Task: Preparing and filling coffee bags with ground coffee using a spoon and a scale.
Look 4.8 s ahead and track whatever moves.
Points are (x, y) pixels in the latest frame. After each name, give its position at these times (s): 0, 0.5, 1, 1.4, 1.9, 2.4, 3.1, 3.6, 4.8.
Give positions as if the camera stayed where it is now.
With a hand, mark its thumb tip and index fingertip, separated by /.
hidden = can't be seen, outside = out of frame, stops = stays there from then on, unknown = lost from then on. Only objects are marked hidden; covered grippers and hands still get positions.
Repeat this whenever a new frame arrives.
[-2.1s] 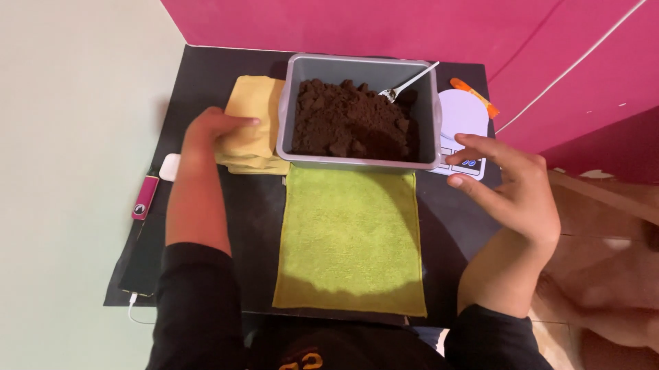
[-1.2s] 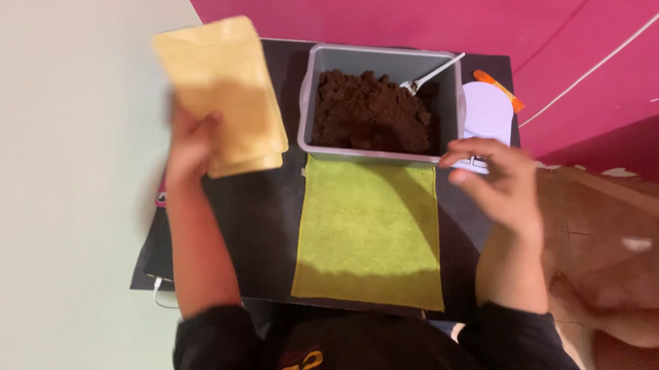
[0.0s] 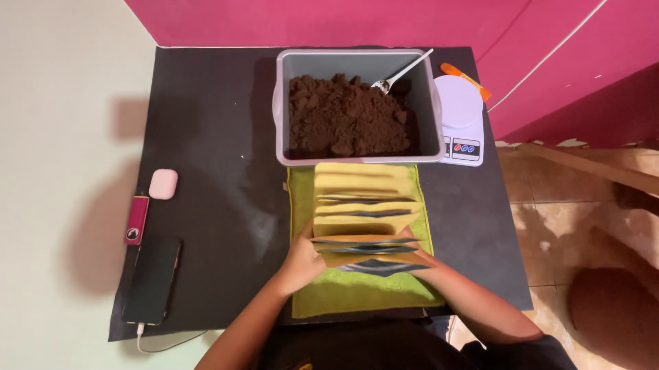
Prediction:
stack of kraft paper pouches: (366, 221) (379, 242) (374, 253) (377, 249) (375, 256) (376, 245) (381, 265) (349, 251) (250, 145)
left hand: (345, 252)/(333, 222) (363, 240)/(356, 231) (374, 249)/(362, 240) (372, 257)/(361, 237) (368, 268)/(358, 239) (374, 249)/(363, 233) (357, 275)/(354, 246) (341, 310)/(329, 257) (225, 112)/(215, 107)
right hand: (360, 249)/(359, 234) (388, 266)/(394, 214) (383, 251)/(391, 236) (379, 261)/(389, 227) (376, 264)/(384, 240) (379, 249)/(386, 234) (384, 271)/(377, 242) (357, 291)/(359, 254) (363, 284)/(361, 267)

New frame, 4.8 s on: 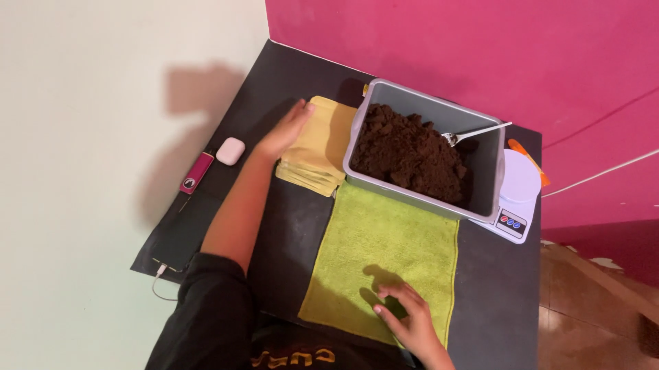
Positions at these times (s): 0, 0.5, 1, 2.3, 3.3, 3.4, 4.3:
white digital kitchen scale: (516, 195) (516, 195) (516, 195) (516, 195) (516, 195) (511, 199) (496, 249)
left hand: (314, 108)/(302, 102) (302, 189)/(329, 164) (317, 199)/(325, 147) outside (413, 256)/(406, 213) (411, 256)/(405, 211) (411, 256)/(406, 217)
right hand: (376, 309)/(379, 292) (433, 305)/(437, 300) (443, 316)/(448, 309) (461, 325)/(462, 317) (533, 204)/(556, 196) (522, 210)/(534, 198) (516, 259)/(527, 242)

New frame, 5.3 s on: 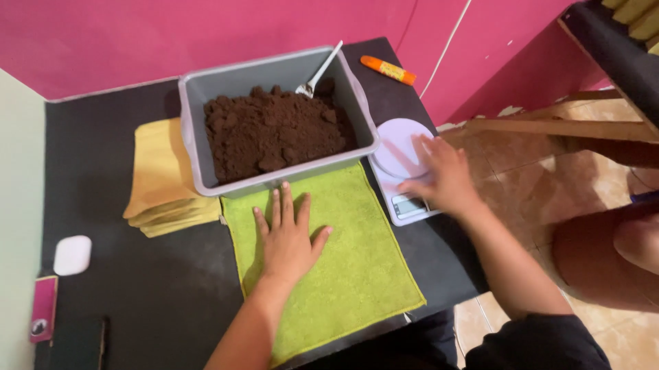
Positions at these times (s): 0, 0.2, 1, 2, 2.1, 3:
orange marker-like tube: (388, 70) (388, 70) (457, 155) (503, 300) (488, 270) outside
orange cap: (371, 63) (371, 63) (457, 153) (500, 316) (484, 283) outside
left hand: (330, 227)/(306, 198) (330, 229)/(314, 202) (345, 272)/(336, 217) outside/(314, 361) (314, 338)/(307, 302) outside
right hand: (402, 181)/(415, 140) (450, 87)/(454, 89) (439, 146)/(442, 160) (484, 257)/(507, 253) (477, 235)/(495, 226) outside/(410, 362)

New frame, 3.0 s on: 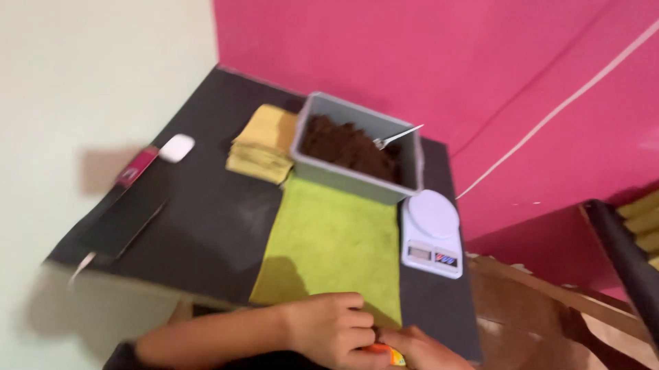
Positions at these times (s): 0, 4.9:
orange marker-like tube: (389, 356) (461, 244)
right hand: (376, 363)/(378, 356) (431, 216)/(432, 215)

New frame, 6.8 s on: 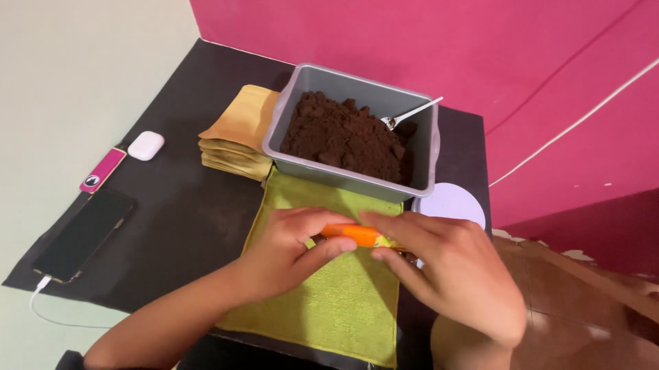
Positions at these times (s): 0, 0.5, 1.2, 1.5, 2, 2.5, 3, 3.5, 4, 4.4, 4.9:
orange marker-like tube: (373, 238) (389, 196) (445, 180) stops
orange cap: (346, 234) (367, 191) (434, 165) stops
single kraft paper pouch: hidden hidden hidden hidden (235, 120) (217, 124) (259, 119) (345, 194) (237, 216) (246, 254) (264, 259)
left hand: (352, 244)/(358, 226) (326, 228)/(332, 223) (316, 232)/(313, 220) (257, 174)/(261, 164) (221, 141)/(227, 146) (198, 136)/(203, 135) (238, 186)/(240, 184) (310, 256)/(310, 265) (300, 274)/(209, 194) (302, 292)/(236, 225) (306, 306)/(255, 225)
right hand: (380, 252)/(363, 217) (413, 207)/(395, 180) (485, 149)/(491, 146) (543, 132)/(592, 97) (514, 185)/(545, 156) (523, 233)/(555, 224) (413, 211)/(400, 165) (385, 161)/(412, 120) (250, 279)/(246, 271) (259, 290)/(269, 253) (277, 277)/(278, 253)

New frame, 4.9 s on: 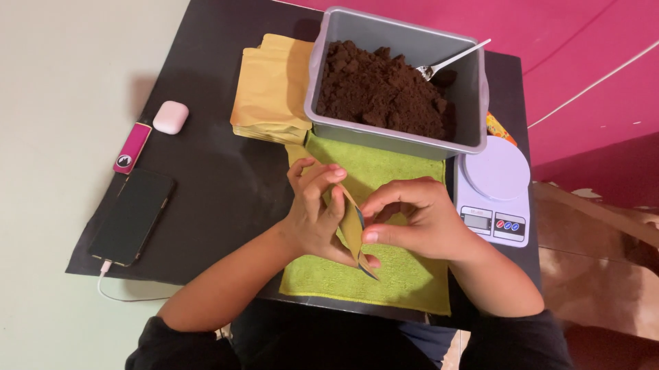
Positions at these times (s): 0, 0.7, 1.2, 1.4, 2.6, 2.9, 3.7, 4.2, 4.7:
single kraft paper pouch: (347, 221) (384, 222) (414, 236) (414, 231) (410, 206) (402, 229) (409, 200) (377, 193) (372, 195)
left hand: (381, 261)/(346, 188) (385, 286)/(410, 219) (399, 214)/(414, 207) (414, 217)/(415, 212) (409, 229)/(432, 121) (386, 279)/(452, 164) (329, 239)/(370, 142) (315, 231)/(343, 156) (323, 243)/(352, 162)
right hand: (364, 238)/(362, 214) (427, 209)/(407, 220) (434, 192)/(421, 205) (446, 207)/(436, 215) (474, 220)/(466, 217) (436, 282)/(430, 256) (457, 284)/(425, 225) (418, 272)/(383, 200) (409, 276)/(382, 207)

